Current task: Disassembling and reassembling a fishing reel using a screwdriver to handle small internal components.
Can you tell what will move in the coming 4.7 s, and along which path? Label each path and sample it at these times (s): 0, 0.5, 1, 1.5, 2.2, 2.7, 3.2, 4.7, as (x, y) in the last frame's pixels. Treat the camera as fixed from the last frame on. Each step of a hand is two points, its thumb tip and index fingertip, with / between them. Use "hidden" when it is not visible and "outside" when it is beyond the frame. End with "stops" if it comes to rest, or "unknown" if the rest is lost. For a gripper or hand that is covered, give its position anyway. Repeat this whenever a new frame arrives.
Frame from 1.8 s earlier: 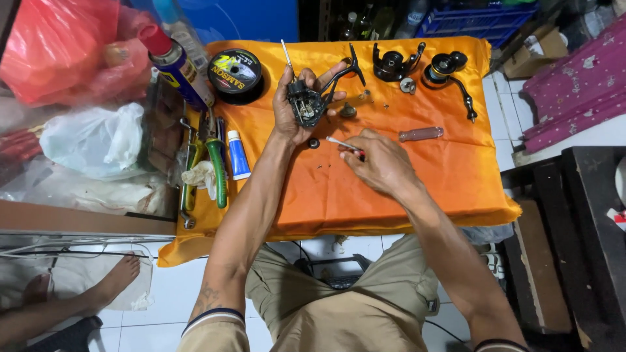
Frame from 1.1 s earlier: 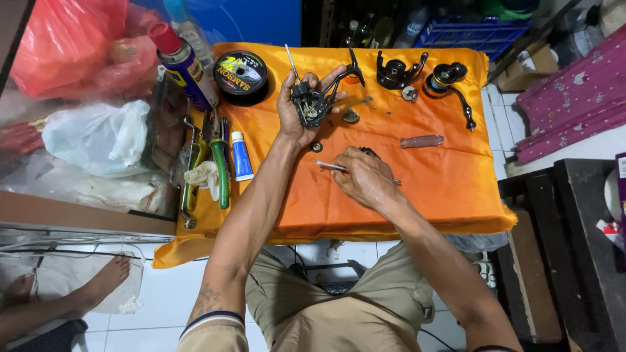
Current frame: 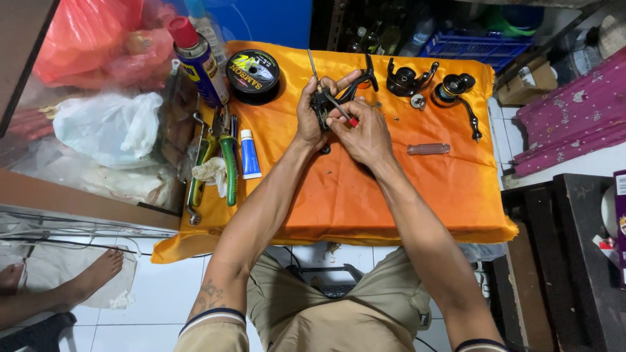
black fishing reel body: (324, 107) (326, 108) (327, 108) (326, 109) (321, 106) (322, 106) (325, 108) (338, 116)
red-handled screwdriver: (348, 117) (356, 115) (353, 117) (353, 115) (349, 122) (351, 119) (353, 116) (366, 118)
left hand: (313, 75)/(332, 92) (316, 80)/(336, 96) (316, 79)/(335, 96) (317, 80)/(335, 97) (305, 79)/(327, 92) (307, 79)/(329, 93) (314, 77)/(334, 92) (329, 84)/(346, 100)
right hand: (331, 121)/(331, 117) (333, 122)/(341, 112) (330, 125)/(333, 118) (331, 124)/(334, 116) (328, 121)/(330, 112) (330, 122)/(331, 113) (333, 125)/(333, 116) (348, 128)/(349, 123)

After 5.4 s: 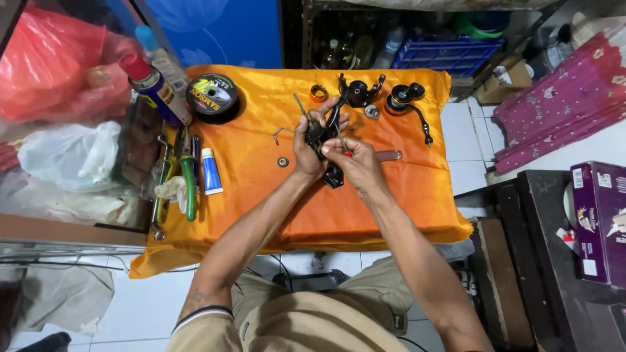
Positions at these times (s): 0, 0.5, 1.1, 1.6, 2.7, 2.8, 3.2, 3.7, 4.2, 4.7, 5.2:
black fishing reel body: (318, 136) (312, 137) (314, 144) (311, 141) (315, 144) (313, 143) (309, 139) (308, 138) (309, 136) (304, 133) (304, 133)
red-handled screwdriver: (346, 151) (341, 152) (338, 146) (338, 149) (337, 143) (337, 143) (333, 143) (334, 143) (340, 119) (336, 128) (332, 128)
left hand: (303, 115)/(322, 125) (296, 119)/(316, 129) (304, 119)/(321, 132) (299, 118)/(316, 130) (302, 116)/(321, 128) (300, 113)/(321, 126) (295, 114)/(314, 123) (291, 111)/(312, 121) (287, 111)/(308, 120) (278, 112)/(300, 118) (279, 111)/(301, 116)
right hand: (321, 149)/(323, 142) (315, 150)/(319, 144) (322, 157)/(323, 153) (318, 156)/(317, 149) (322, 155)/(322, 150) (323, 155)/(325, 147) (317, 151)/(317, 144) (318, 149)/(316, 141) (339, 125)/(328, 109) (342, 128)/(384, 97) (336, 130)/(379, 104)

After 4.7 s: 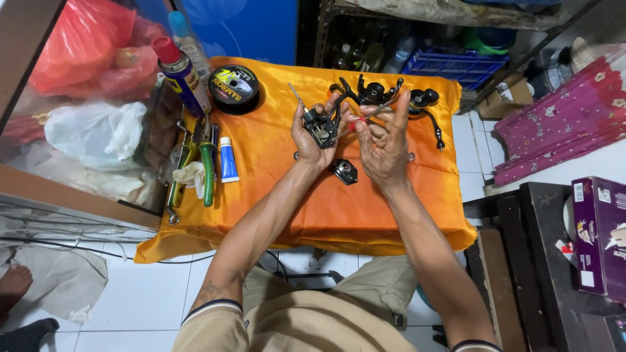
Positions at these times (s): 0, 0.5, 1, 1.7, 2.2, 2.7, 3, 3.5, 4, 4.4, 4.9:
red-handled screwdriver: (359, 122) (355, 122) (353, 123) (351, 123) (350, 123) (347, 128) (349, 127) (351, 125) (350, 125) (352, 126) (363, 122)
right hand: (364, 123)/(410, 95) (358, 125)/(404, 101) (357, 126)/(396, 103) (353, 126)/(391, 102) (352, 126)/(389, 103) (347, 132)/(380, 109) (351, 130)/(386, 106) (354, 129)/(390, 106) (353, 127)/(387, 104) (355, 128)/(390, 103) (366, 124)/(408, 101)

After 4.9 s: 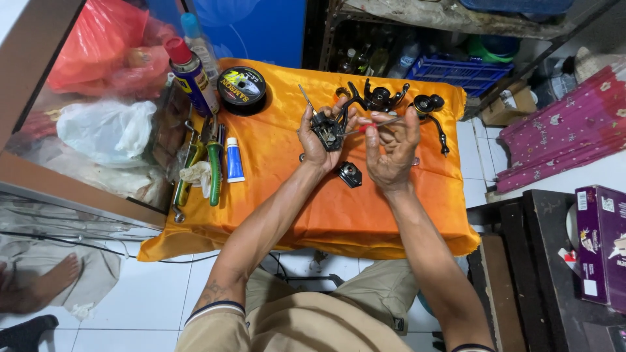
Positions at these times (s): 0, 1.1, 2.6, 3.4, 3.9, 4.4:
red-handled screwdriver: (369, 127) (390, 94) (390, 95) (390, 96) (385, 125) (373, 133)
left hand: (308, 106)/(328, 115) (323, 108)/(355, 97) (323, 110)/(356, 99) (324, 110)/(355, 97) (315, 107)/(344, 93) (315, 107)/(345, 93)
right hand: (372, 129)/(414, 107) (395, 95)/(444, 75) (394, 96)/(443, 78) (394, 98)/(444, 80) (388, 124)/(445, 107) (376, 134)/(426, 117)

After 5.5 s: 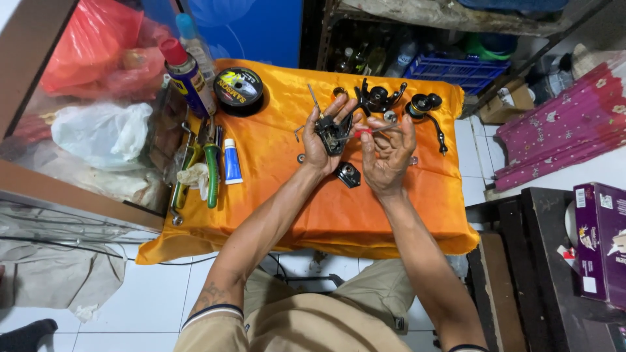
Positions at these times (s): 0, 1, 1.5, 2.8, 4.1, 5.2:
red-handled screwdriver: (364, 133) (363, 138) (367, 139) (370, 149) (370, 149) (364, 146)
right hand: (367, 135)/(411, 115) (370, 140)/(410, 120) (368, 137)/(378, 132) (372, 156)/(375, 146) (371, 156)/(374, 146) (376, 151)/(375, 147)

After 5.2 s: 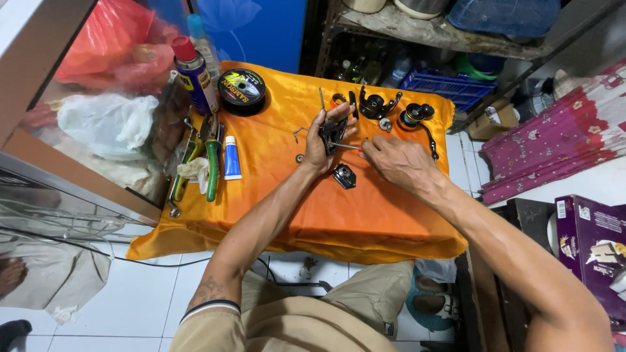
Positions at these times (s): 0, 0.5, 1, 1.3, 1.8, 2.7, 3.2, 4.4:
black fishing reel body: (332, 133) (331, 132) (324, 131) (326, 130) (316, 126) (285, 111) (288, 116) (293, 117)
red-handled screwdriver: (362, 149) (361, 150) (395, 158) (395, 185) (389, 189) (383, 194) (386, 189) (396, 177)
left hand: (322, 110)/(347, 102) (321, 112)/(346, 105) (295, 103)/(339, 91) (303, 101)/(339, 88) (297, 109)/(327, 93) (270, 93)/(295, 76) (275, 98)/(298, 85) (280, 99)/(301, 84)
right hand: (374, 153)/(372, 150) (363, 155)/(371, 154) (397, 165)/(398, 161) (399, 191)/(398, 185) (390, 194)/(392, 190) (381, 198)/(385, 194) (385, 195)/(389, 192) (400, 178)/(400, 169)

